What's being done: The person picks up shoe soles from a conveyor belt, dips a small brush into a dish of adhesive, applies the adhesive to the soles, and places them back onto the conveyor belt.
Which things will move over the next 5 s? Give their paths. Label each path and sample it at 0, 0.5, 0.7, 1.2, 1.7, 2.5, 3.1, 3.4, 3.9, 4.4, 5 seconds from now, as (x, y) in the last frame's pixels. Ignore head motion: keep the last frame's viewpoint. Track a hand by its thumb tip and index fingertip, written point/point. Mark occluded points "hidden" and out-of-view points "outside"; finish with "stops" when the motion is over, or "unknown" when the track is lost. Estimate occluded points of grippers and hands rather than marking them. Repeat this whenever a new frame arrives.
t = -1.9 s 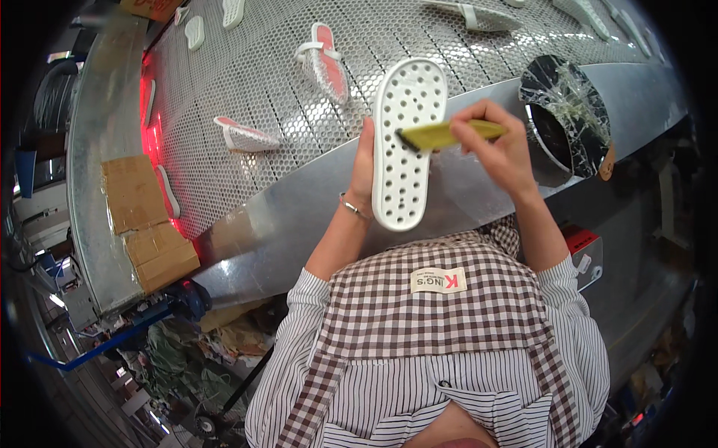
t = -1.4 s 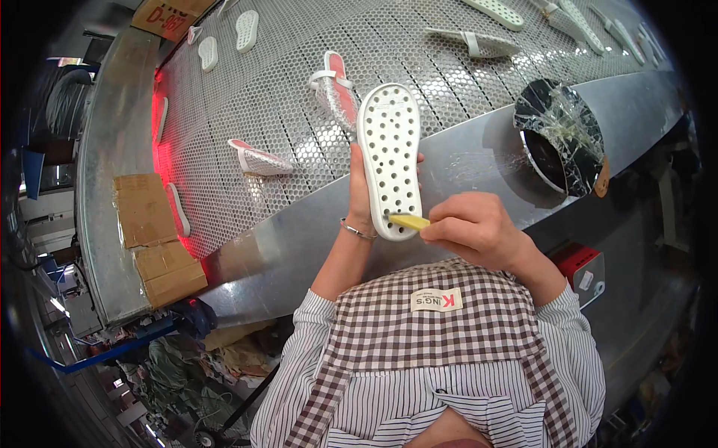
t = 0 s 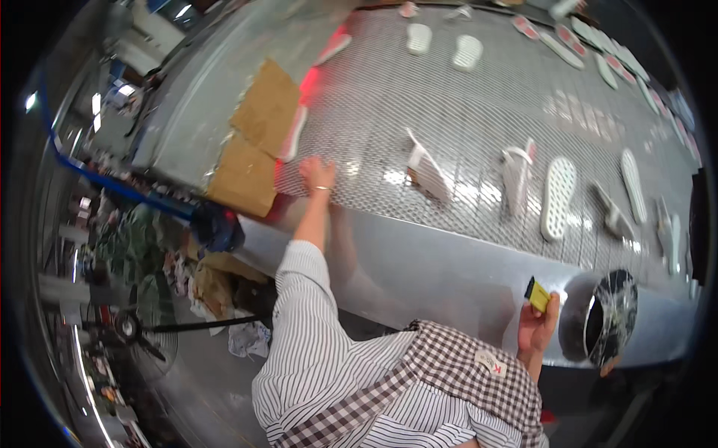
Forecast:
yellow glue brush: (540, 297) (602, 322) (609, 332) (595, 330) (591, 325) (562, 290) (545, 283) (517, 290) (508, 308) (555, 312) (596, 314)
white perforated shoe sole: (295, 132) (295, 135) (300, 158) (340, 154) (523, 262) (532, 286) (521, 290) (525, 267) (520, 274) (524, 281) (516, 261)
left hand: (333, 166)/(319, 162) (302, 154)/(283, 151) (302, 159)/(280, 165) (331, 148)/(329, 146) (481, 227)/(504, 249) (499, 259)/(516, 281) (492, 264)/(507, 282) (501, 246)/(519, 262) (503, 251)/(520, 269) (494, 268)/(504, 286) (480, 250)/(493, 240)
right hand: (555, 298)/(552, 297) (610, 333)/(610, 327) (616, 342)/(616, 337) (600, 329)/(601, 329) (598, 323)/(597, 322) (569, 293)/(569, 292) (550, 284)/(549, 284) (524, 289)/(524, 290) (509, 304)/(512, 301) (483, 308)/(488, 305) (598, 313)/(601, 310)

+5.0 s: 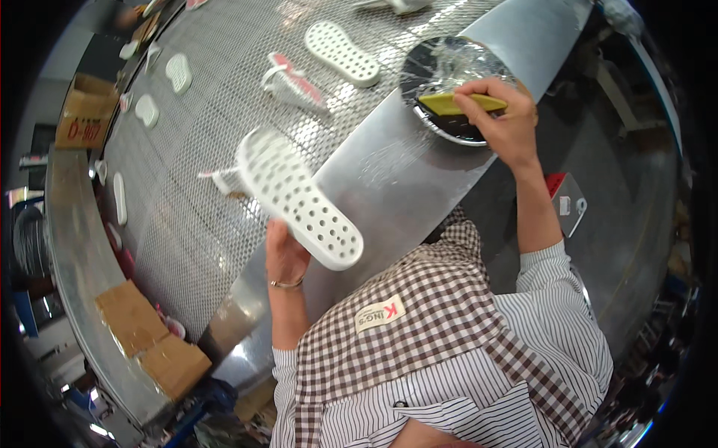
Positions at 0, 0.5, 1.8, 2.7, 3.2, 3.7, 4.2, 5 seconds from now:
yellow glue brush: (458, 103) (459, 119) (334, 181) (280, 234) (288, 226) (274, 206) (283, 166) (290, 170)
white perforated shoe sole: (298, 198) (283, 210) (290, 225) (287, 188) (322, 189) (309, 195) (279, 212) (284, 212)
left hand: (283, 219)/(292, 190) (295, 238)/(265, 203) (280, 238)/(293, 210) (273, 225)/(304, 185) (355, 220)/(342, 194) (330, 224)/(304, 184) (239, 235)/(284, 189) (244, 227)/(286, 187)
right hand: (456, 101)/(458, 94) (457, 114)/(459, 109) (341, 173)/(344, 170) (281, 228)/(285, 223) (280, 221)/(280, 213) (274, 196)/(278, 190) (287, 155)/(290, 148) (295, 166)/(296, 158)

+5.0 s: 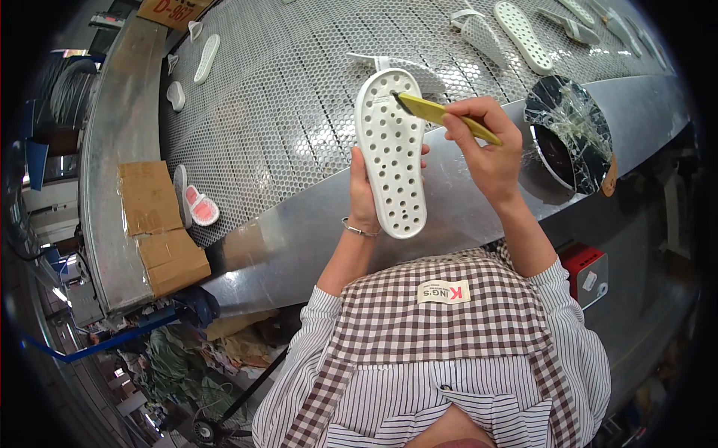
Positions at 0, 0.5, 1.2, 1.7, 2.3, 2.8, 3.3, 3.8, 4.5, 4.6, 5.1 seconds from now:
yellow glue brush: (442, 116) (402, 199) (416, 167) (380, 174) (419, 184) (443, 172) (464, 177) (458, 174) (484, 168) (514, 160) (589, 175)
white perforated shoe sole: (392, 153) (375, 146) (363, 156) (347, 153) (341, 150) (346, 139) (326, 87) stops
white perforated shoe sole: (182, 193) (182, 193) (182, 193) (182, 193) (182, 193) (182, 193) (182, 193) (182, 193) (192, 194) (199, 193) (237, 210)
pink and white sandal upper: (200, 205) (200, 205) (200, 205) (200, 205) (200, 205) (200, 205) (200, 205) (212, 190) (225, 164) stops
left hand: (349, 147)/(406, 131) (334, 137)/(384, 121) (324, 152)/(370, 128) (315, 165)/(346, 129) (307, 164)/(335, 126) (308, 146)/(334, 113) (273, 162)/(271, 156) (232, 197)/(224, 194) (223, 197)/(211, 212) (226, 199)/(207, 212) (225, 214)/(227, 208)
right hand: (450, 116)/(453, 110) (417, 191)/(413, 184) (415, 180)/(416, 167) (405, 197)/(397, 189) (425, 192)/(427, 181) (449, 182)/(451, 172) (475, 178)/(477, 172) (473, 171)/(473, 166) (499, 164)/(501, 158) (528, 161)/(532, 154) (591, 172)/(592, 170)

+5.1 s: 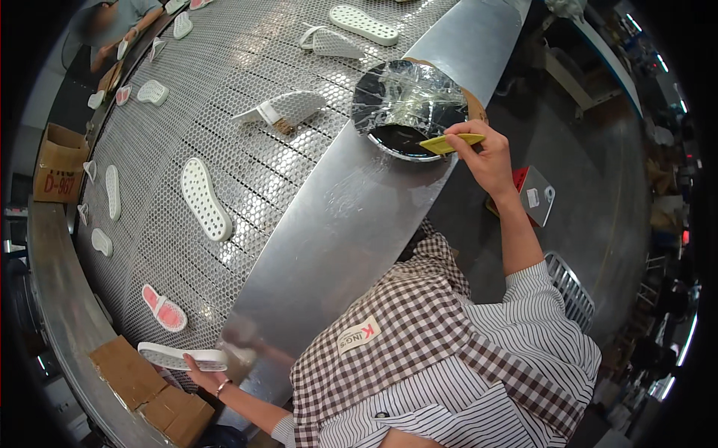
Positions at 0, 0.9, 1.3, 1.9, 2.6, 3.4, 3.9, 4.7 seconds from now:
yellow glue brush: (449, 142) (415, 158) (408, 164) (398, 171) (376, 168) (266, 260) (340, 234) (366, 186)
white perforated shoe sole: (182, 357) (220, 293) (219, 292) (253, 274) (253, 292) (256, 297) (236, 299) (245, 300)
left hand: (183, 358)/(182, 351) (209, 302)/(224, 283) (211, 295)/(226, 272) (237, 268)/(261, 248) (237, 273)/(267, 251) (245, 272)/(278, 252) (232, 279)/(259, 255) (234, 290)/(254, 266)
right hand: (448, 139)/(449, 136) (415, 155)/(415, 153) (407, 157)/(408, 156) (399, 158)/(400, 163) (393, 151)/(389, 151) (280, 267)/(273, 260) (344, 232)/(339, 227) (363, 179)/(366, 177)

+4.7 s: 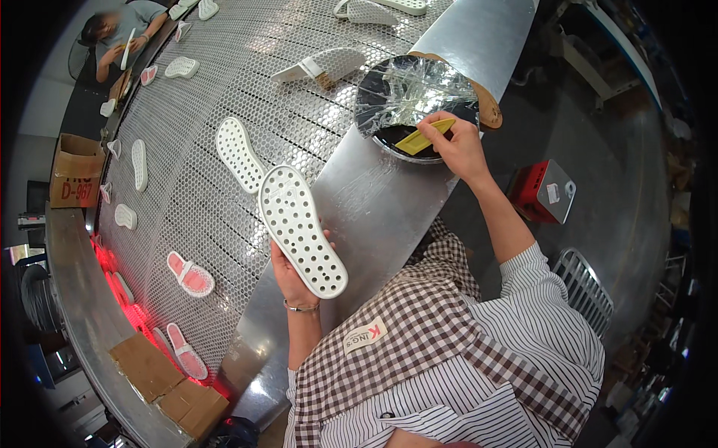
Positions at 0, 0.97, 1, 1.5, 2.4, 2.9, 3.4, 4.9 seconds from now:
yellow glue brush: (424, 136) (333, 170) (333, 170) (319, 205) (322, 274) (309, 288) (357, 179) (338, 182)
white perforated shoe sole: (300, 231) (315, 233) (316, 233) (318, 233) (312, 233) (319, 243) (306, 234) (289, 254)
left hand: (276, 239)/(300, 214) (285, 242)/(317, 218) (286, 243)/(317, 218) (289, 238)/(318, 217) (291, 230)/(316, 218) (297, 235)/(327, 228) (275, 235)/(309, 213) (326, 272)/(311, 259)
right hand: (422, 127)/(424, 127) (337, 164)/(339, 158) (338, 164)/(339, 158) (322, 197)/(323, 196) (320, 276)/(314, 272) (322, 279)/(322, 274) (367, 177)/(358, 168) (344, 174)/(344, 171)

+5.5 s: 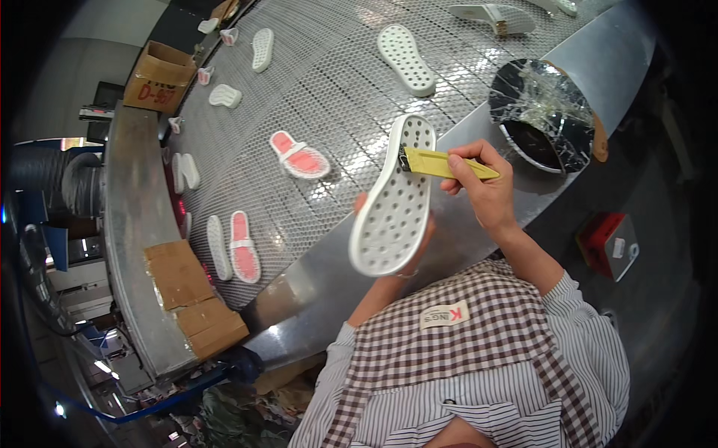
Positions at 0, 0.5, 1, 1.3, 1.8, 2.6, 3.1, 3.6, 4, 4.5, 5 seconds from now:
yellow glue brush: (444, 165) (401, 206) (384, 200) (389, 196) (391, 180) (401, 169) (398, 182) (408, 165) (447, 154) (425, 144) (393, 202)
white perforated shoe sole: (396, 196) (360, 164) (379, 155) (401, 156) (405, 164) (417, 178) (434, 196) (427, 189) (355, 183) (401, 201) (387, 190)
left hand: (370, 209)/(401, 181) (343, 185)/(378, 159) (429, 188)/(421, 168) (436, 190)/(424, 172) (441, 197)/(429, 178) (439, 207)/(429, 173) (444, 233)/(441, 198) (443, 225)/(438, 192) (315, 197)/(365, 162) (356, 195)/(410, 179) (343, 186)/(391, 164)
right hand: (455, 156)/(452, 157) (406, 197)/(405, 198) (384, 194)/(387, 195) (388, 191)/(390, 188) (388, 173)/(389, 172) (397, 165)/(397, 161) (389, 179)/(392, 175) (404, 155)/(403, 155) (462, 138)/(456, 132) (426, 132)/(423, 128) (408, 210)/(405, 203)

